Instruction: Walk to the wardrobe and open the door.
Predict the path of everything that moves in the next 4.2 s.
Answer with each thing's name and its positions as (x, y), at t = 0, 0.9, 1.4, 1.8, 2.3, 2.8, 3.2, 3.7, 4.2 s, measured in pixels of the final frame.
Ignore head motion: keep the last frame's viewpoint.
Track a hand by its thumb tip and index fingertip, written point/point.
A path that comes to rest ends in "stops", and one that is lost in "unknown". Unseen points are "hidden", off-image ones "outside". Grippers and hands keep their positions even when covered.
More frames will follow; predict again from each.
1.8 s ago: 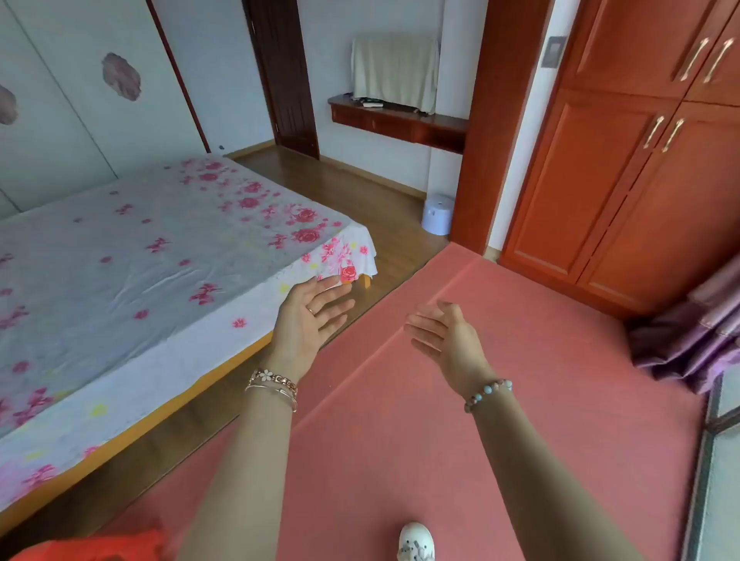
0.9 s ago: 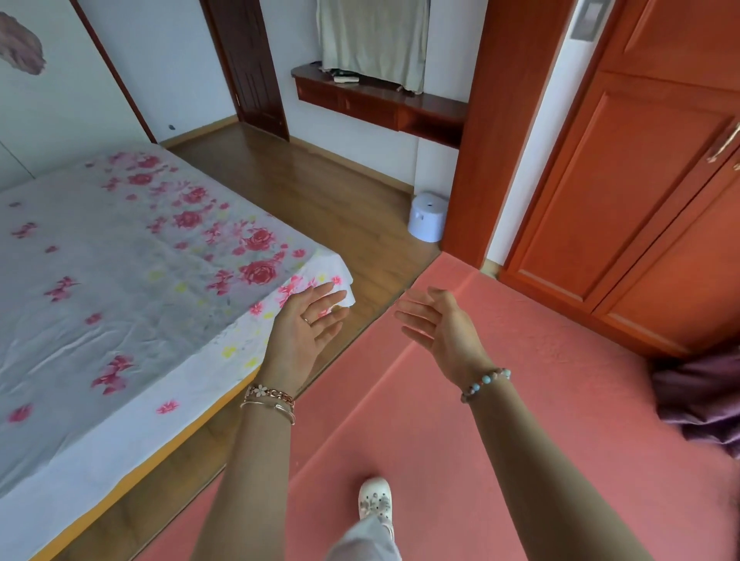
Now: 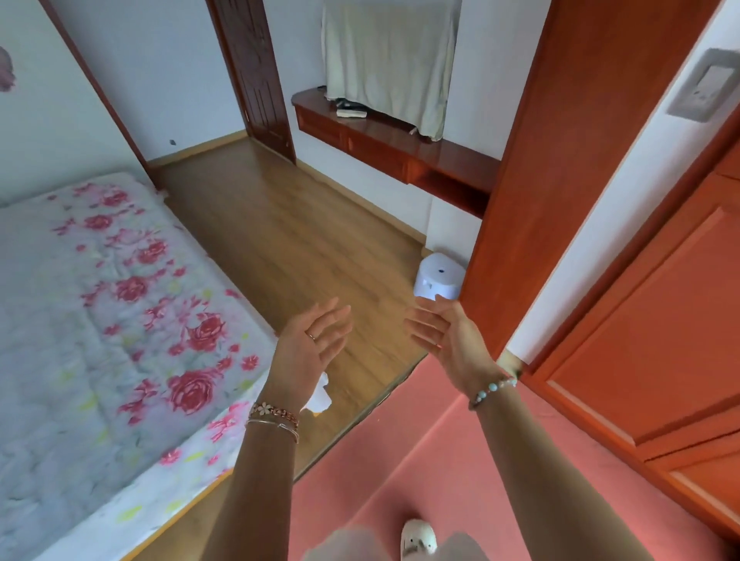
left hand: (323, 305)/(341, 300) (268, 170)/(280, 167) (232, 125)/(241, 127) (209, 101)/(217, 103) (171, 86)/(178, 84) (139, 78)/(146, 76) (115, 56)/(121, 61) (91, 58)/(97, 60) (51, 57)/(56, 55)
right hand: (434, 302)/(413, 304) (327, 150)/(316, 161) (287, 115)/(278, 125) (259, 90)/(254, 99) (215, 72)/(211, 80) (181, 65)/(176, 71) (156, 54)/(152, 60) (126, 54)/(122, 60) (75, 48)/(72, 53)

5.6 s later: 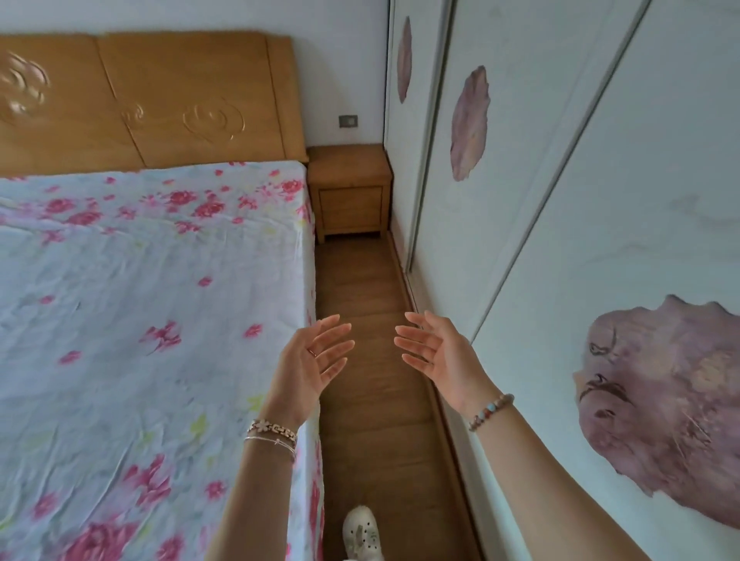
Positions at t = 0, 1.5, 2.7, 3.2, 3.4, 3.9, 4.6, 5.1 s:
white sliding wardrobe door with mauve ornament: (410, 75) (410, 75) (410, 75) (410, 75) (410, 75) (410, 75) outside outside
left hand: (323, 327)/(343, 322) (308, 117)/(316, 121) (341, 49)/(348, 52) (369, 18)/(378, 21) (382, 6)/(389, 10) outside outside outside
right hand: (425, 315)/(405, 318) (365, 117)/(357, 122) (381, 52)/(375, 57) (403, 22)/(396, 24) (412, 10)/(406, 8) outside outside outside

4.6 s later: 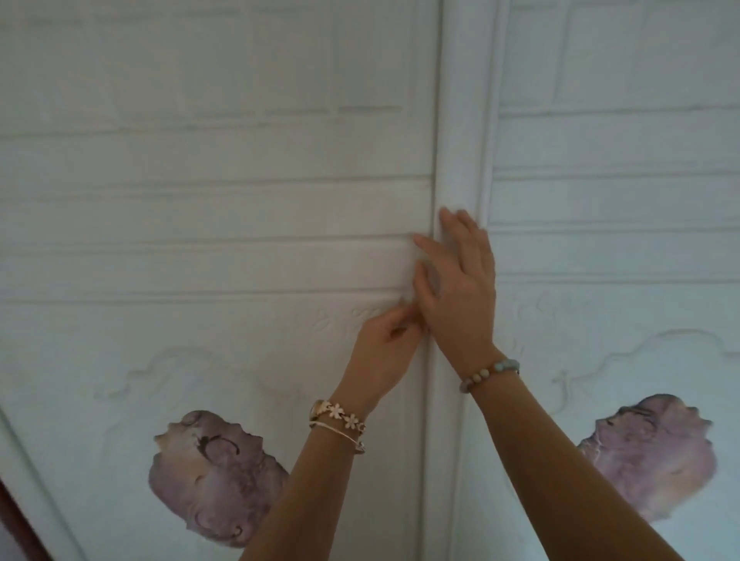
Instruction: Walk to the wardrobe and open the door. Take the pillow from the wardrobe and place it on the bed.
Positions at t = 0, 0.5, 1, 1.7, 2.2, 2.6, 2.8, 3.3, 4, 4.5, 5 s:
white sliding wardrobe door with mauve ornament: (220, 278) (261, 254) (343, 266) (363, 272) (340, 282) (351, 282) (383, 280) (504, 291) (484, 293) (455, 302) (455, 302)
left hand: (422, 321)/(438, 313) (455, 333)/(478, 318) (509, 341)/(515, 314) (125, 345)/(77, 341) (171, 353)/(156, 345) (214, 363)/(208, 350) (259, 365)/(260, 350) (387, 374)/(392, 363) (387, 373)/(391, 362) (313, 333)/(325, 332) (191, 328)/(213, 331)
right hand: (429, 266)/(423, 239) (471, 269)/(459, 236) (572, 277)/(565, 235) (268, 329)/(254, 301) (225, 355)/(212, 329) (211, 352)/(206, 325) (249, 338)/(244, 309) (379, 328)/(379, 301) (382, 330)/(381, 305) (328, 321)/(321, 298) (257, 315)/(264, 290)

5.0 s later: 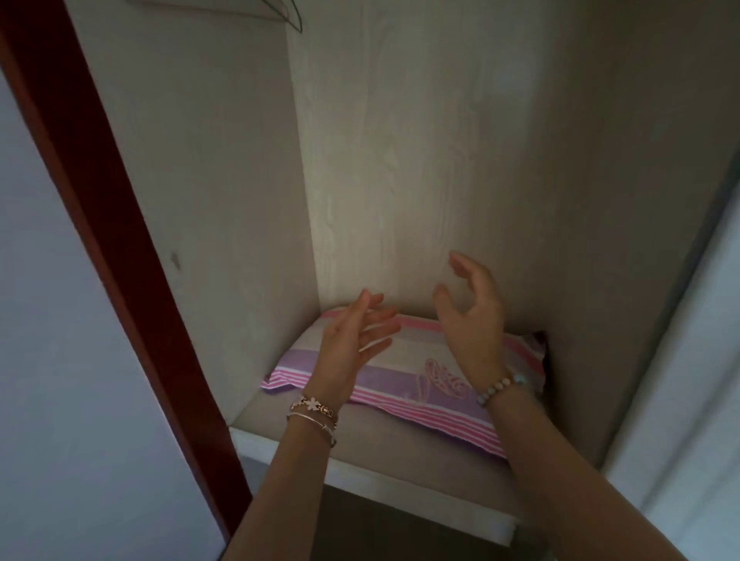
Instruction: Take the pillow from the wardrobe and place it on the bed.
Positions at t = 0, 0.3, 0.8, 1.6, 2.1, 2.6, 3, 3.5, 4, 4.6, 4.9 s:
pink, purple and cream striped pillow: (410, 370) (410, 370) (410, 370) (410, 365) (410, 364) (392, 377) (389, 382) (389, 394) (380, 418) (360, 453) (355, 479)
left hand: (367, 292)/(384, 298) (351, 289)/(365, 296) (362, 282)/(372, 288) (345, 343)/(337, 361) (384, 361)/(356, 392) (347, 371)/(336, 387) (359, 372)/(352, 393) (347, 384)/(337, 403) (333, 384)/(318, 404) (309, 391)/(285, 399) (286, 399)/(262, 414)
right hand: (442, 287)/(452, 257) (409, 282)/(416, 260) (407, 264)/(407, 255) (402, 322)/(411, 320) (389, 335)/(410, 323) (375, 343)/(395, 338) (376, 355)/(414, 337) (370, 357)/(397, 357) (361, 364)/(394, 356) (360, 362)/(389, 356) (350, 362)/(378, 355)

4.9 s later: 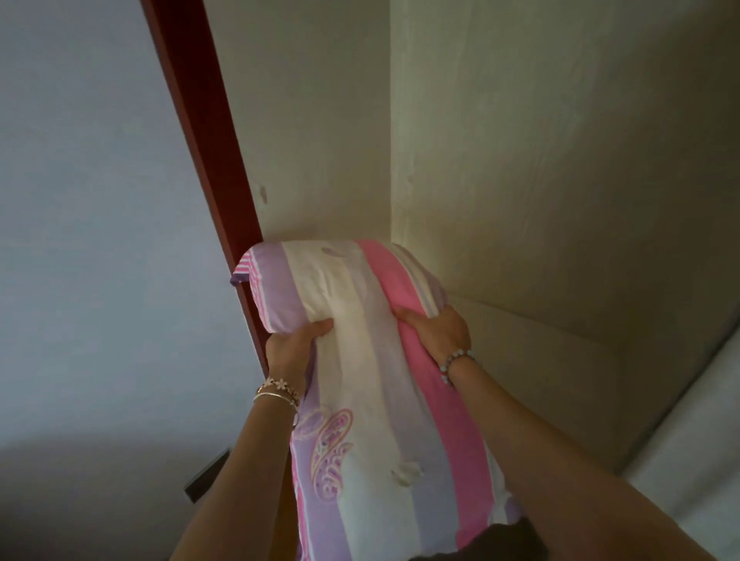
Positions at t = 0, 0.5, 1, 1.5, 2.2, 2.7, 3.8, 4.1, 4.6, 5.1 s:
pink, purple and cream striped pillow: (376, 399) (376, 443) outside hidden hidden hidden outside outside outside outside
left hand: (332, 323)/(311, 330) (319, 372)/(294, 385) outside unknown
right hand: (395, 304)/(428, 307) (380, 333)/(406, 325) (214, 532)/(257, 448) unknown

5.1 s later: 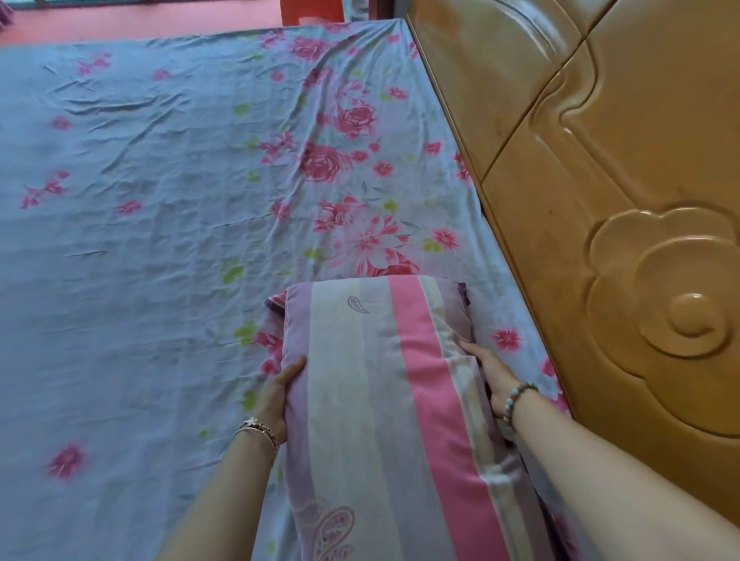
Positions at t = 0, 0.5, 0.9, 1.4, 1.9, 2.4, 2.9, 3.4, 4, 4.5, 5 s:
pink, purple and cream striped pillow: (393, 428) (398, 368) (395, 385) (392, 401) (405, 393) (449, 371) (451, 387) (459, 421) (474, 454) (469, 451) (468, 456)
left hand: (313, 365)/(325, 369) (330, 359)/(332, 342) (330, 356)/(304, 364) (329, 386)/(335, 404) (352, 383)/(342, 367) (390, 358)/(378, 342) (410, 448)/(393, 473) (414, 478)/(392, 503) (430, 520)/(396, 540) (422, 509)/(374, 522) (406, 516)/(352, 489)
right hand: (452, 344)/(449, 356) (460, 326)/(466, 313) (450, 344)/(463, 347) (458, 357)/(482, 380) (479, 353)/(470, 348) (525, 333)/(519, 332) (526, 345)/(536, 379) (558, 427)/(570, 452) (579, 468)/(601, 518) (573, 466)/(591, 502) (576, 467)/(599, 494)

